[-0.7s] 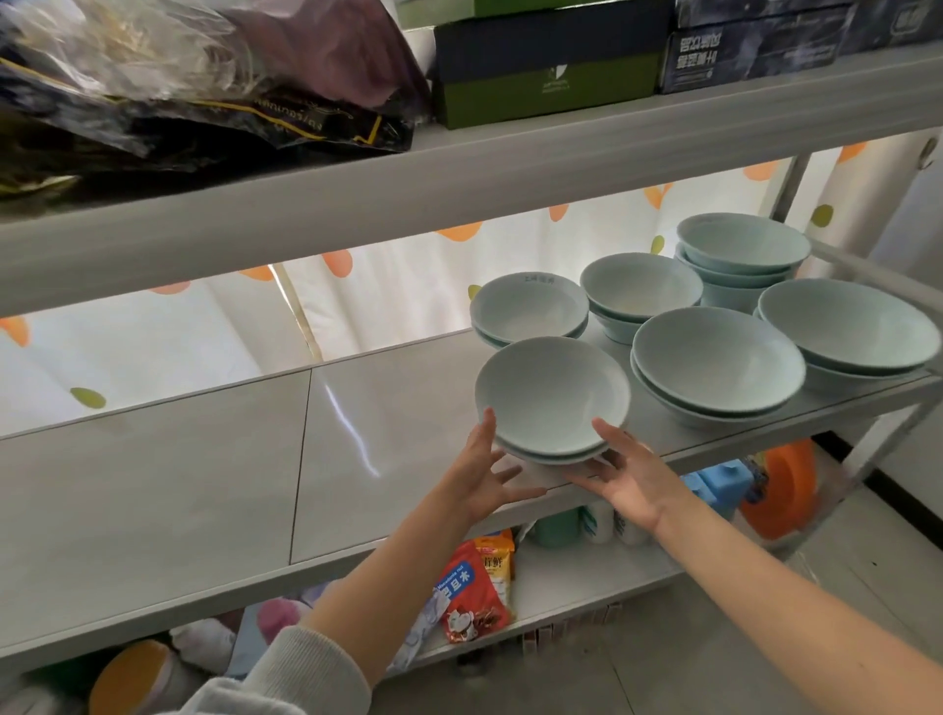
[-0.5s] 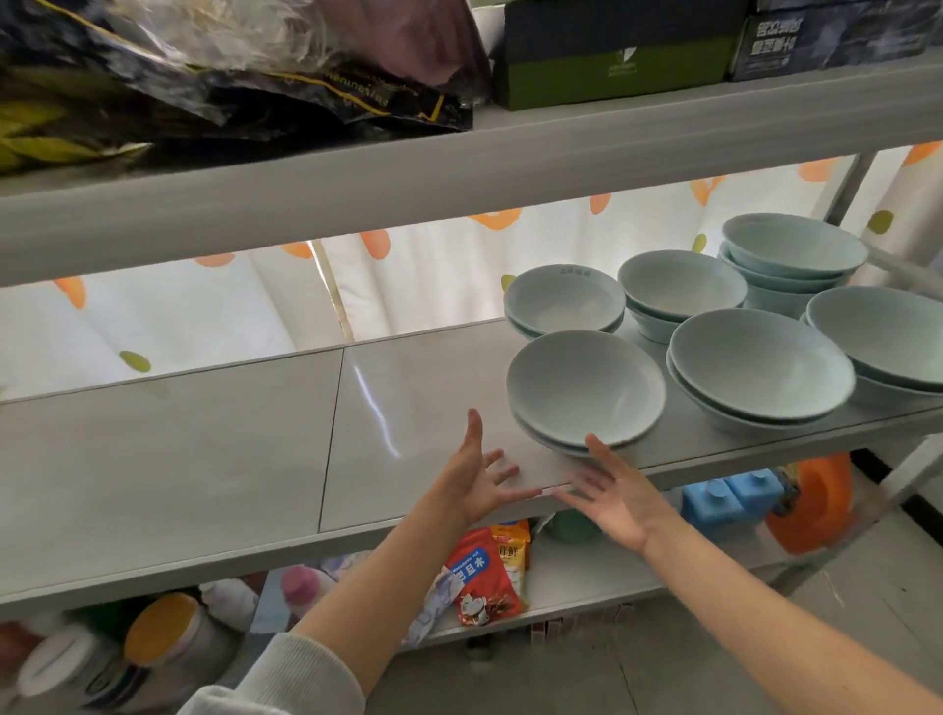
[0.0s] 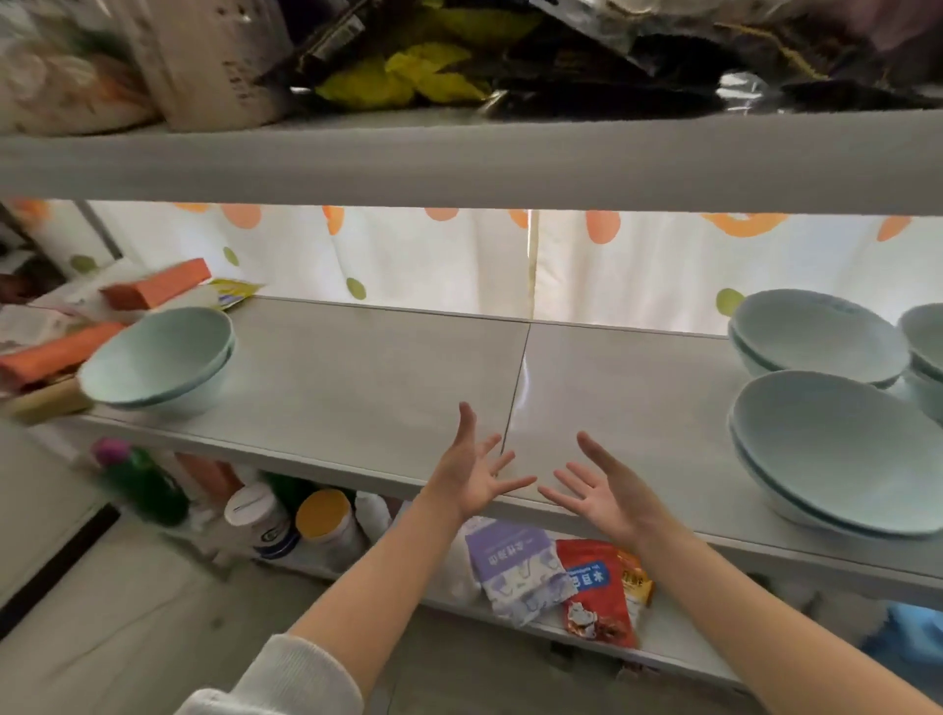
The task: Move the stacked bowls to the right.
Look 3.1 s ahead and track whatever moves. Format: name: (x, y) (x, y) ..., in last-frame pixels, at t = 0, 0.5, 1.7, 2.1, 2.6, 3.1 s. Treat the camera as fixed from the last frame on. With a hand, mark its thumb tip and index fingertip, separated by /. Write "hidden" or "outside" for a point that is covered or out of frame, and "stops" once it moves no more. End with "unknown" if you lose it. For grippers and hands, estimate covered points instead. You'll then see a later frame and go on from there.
stack of pale blue-green bowls: (159, 363) (159, 363) (296, 344) (516, 395) (605, 425) (602, 425)
left hand: (475, 399)/(484, 413) (228, 372)/(262, 397) (248, 336)/(283, 347) (461, 370)/(489, 395) (544, 391)/(566, 415) (510, 404)/(539, 427)
right hand: (571, 443)/(575, 441) (306, 382)/(344, 387) (323, 346)/(343, 349) (552, 407)/(566, 409) (645, 441)/(652, 438) (624, 446)/(636, 450)

